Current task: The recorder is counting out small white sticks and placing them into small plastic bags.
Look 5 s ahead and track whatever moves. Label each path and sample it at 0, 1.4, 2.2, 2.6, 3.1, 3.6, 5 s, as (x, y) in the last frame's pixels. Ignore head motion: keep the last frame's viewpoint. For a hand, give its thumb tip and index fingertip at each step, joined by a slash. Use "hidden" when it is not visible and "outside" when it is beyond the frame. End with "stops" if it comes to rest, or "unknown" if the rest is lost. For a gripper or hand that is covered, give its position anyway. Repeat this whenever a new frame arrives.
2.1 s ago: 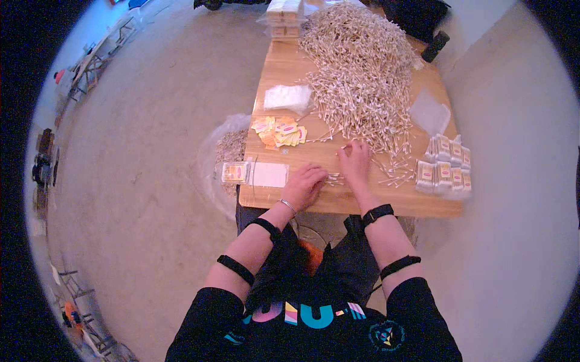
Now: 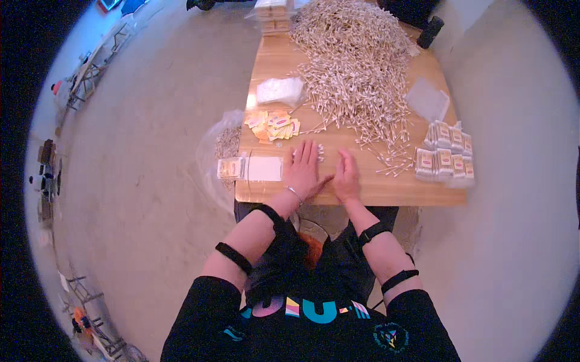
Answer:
bunch of cotton swabs: (316, 157) (319, 160) (311, 167) (312, 174) (310, 176) (311, 173) (305, 169)
left hand: (330, 176)/(313, 144) (330, 177)/(316, 144) (295, 154)/(296, 143) (291, 152)/(296, 144) (292, 152)/(295, 142) (290, 152)/(295, 144) (287, 151)/(291, 142)
right hand: (341, 161)/(341, 151) (340, 160)/(339, 153) (315, 159)/(324, 142) (307, 190)/(315, 162) (307, 193)/(313, 165) (309, 191)/(318, 162) (318, 157)/(319, 145)

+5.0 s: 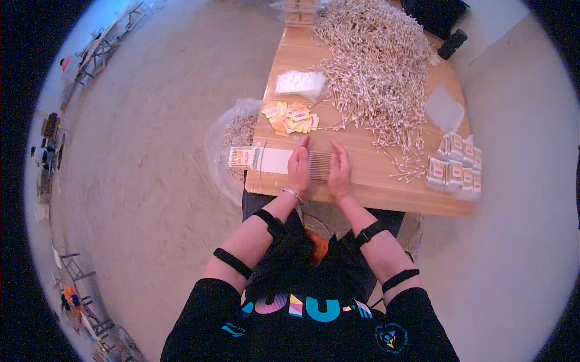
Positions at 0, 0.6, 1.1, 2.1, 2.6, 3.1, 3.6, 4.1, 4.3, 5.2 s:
a few cotton swabs: hidden (322, 154) (319, 147) (342, 133) stops
left hand: (303, 145)/(307, 136) (301, 145)/(306, 136) (298, 145)/(304, 136) (301, 144)/(308, 135) (302, 148)/(308, 139) (301, 149)/(308, 140) (313, 183)/(314, 165) (316, 198)/(317, 176) (318, 198)/(316, 174) (321, 193)/(317, 167)
right hand: (334, 155)/(335, 142) (330, 165)/(329, 155) (329, 163)/(326, 150) (313, 184)/(325, 156) unknown

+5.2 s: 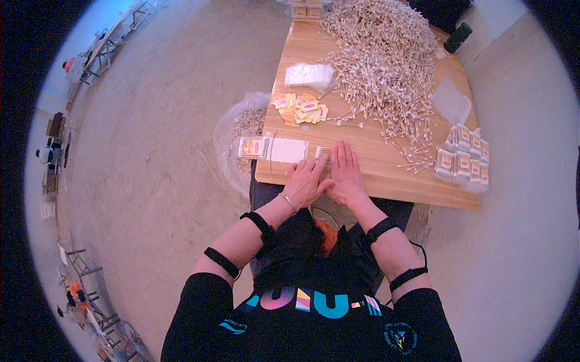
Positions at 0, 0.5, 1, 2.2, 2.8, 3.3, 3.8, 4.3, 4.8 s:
bunch of cotton swabs: (327, 157) (329, 158) (328, 158) (294, 151) (290, 150) (280, 150) (271, 150) stops
small clear plastic bag with yellow label: (252, 148) (252, 148) (252, 148) (252, 148) (252, 148) (262, 148) (264, 150) (259, 148) (260, 147)
left hand: (331, 183)/(327, 158) (328, 176)/(326, 153) (323, 169)/(321, 149) (282, 136)/(284, 129) (282, 138)/(283, 127) (249, 140)/(244, 132) (251, 139)/(257, 135) (249, 134)/(258, 130) (256, 135)/(265, 130)
right hand: (328, 179)/(338, 147) (326, 177)/(338, 146) (324, 177)/(336, 148) (291, 164)/(305, 140) (285, 166)/(295, 139) (274, 163)/(295, 137) (264, 166)/(285, 138) (276, 138)/(290, 120) (261, 138)/(270, 124)

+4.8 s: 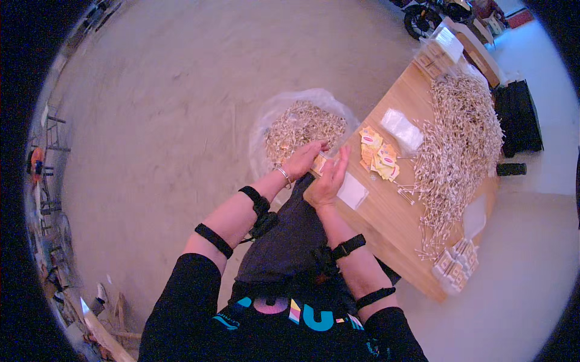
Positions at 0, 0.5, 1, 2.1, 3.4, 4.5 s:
bunch of cotton swabs: (323, 166) (313, 159) (310, 156) (308, 155) (320, 154) (334, 163)
small clear plastic bag with yellow label: (322, 165) (313, 159) (310, 156) (308, 156) (321, 154) (337, 166)
left hand: (319, 146)/(325, 142) (305, 159)/(305, 164) (315, 162)/(314, 165) (320, 157)/(317, 157) (324, 149)/(324, 157) (338, 149)/(333, 160)
right hand: (330, 160)/(342, 148) (325, 163)/(334, 146) (320, 159)/(326, 143) (320, 155)/(326, 143) (320, 160)/(332, 146) (358, 152)/(349, 141)

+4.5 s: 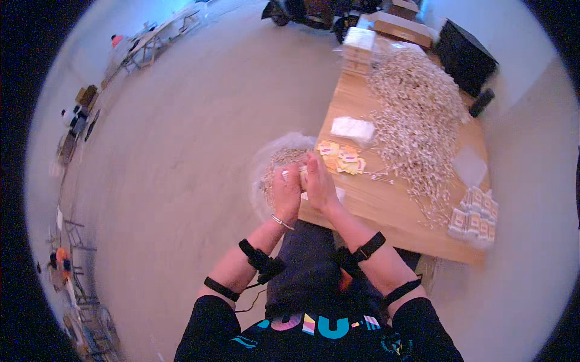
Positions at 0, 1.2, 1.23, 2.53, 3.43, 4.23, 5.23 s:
bunch of cotton swabs: (300, 177) (352, 207) (352, 208) (361, 211) (356, 221) (359, 220) (361, 217)
small clear plastic bag with yellow label: (300, 177) (352, 207) (352, 208) (361, 212) (356, 221) (359, 220) (361, 217)
left hand: (296, 165)/(299, 176) (365, 220)/(368, 216) (365, 220)/(368, 215) (365, 227)/(370, 220) (355, 216)/(350, 216) (353, 218)/(355, 210) (357, 221)/(358, 211)
right hand: (310, 160)/(308, 158) (370, 214)/(365, 205) (370, 214)/(366, 206) (370, 202)/(370, 201) (361, 217)/(364, 216) stops

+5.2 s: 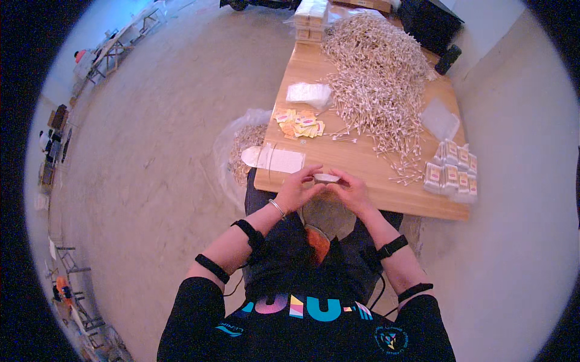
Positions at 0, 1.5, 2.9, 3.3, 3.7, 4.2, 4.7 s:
left hand: (323, 184)/(322, 173) (319, 177)/(318, 173) (322, 175)/(322, 170) (322, 177)/(320, 174) (320, 174)/(319, 175) (316, 181)/(319, 175) (310, 177)/(314, 165)

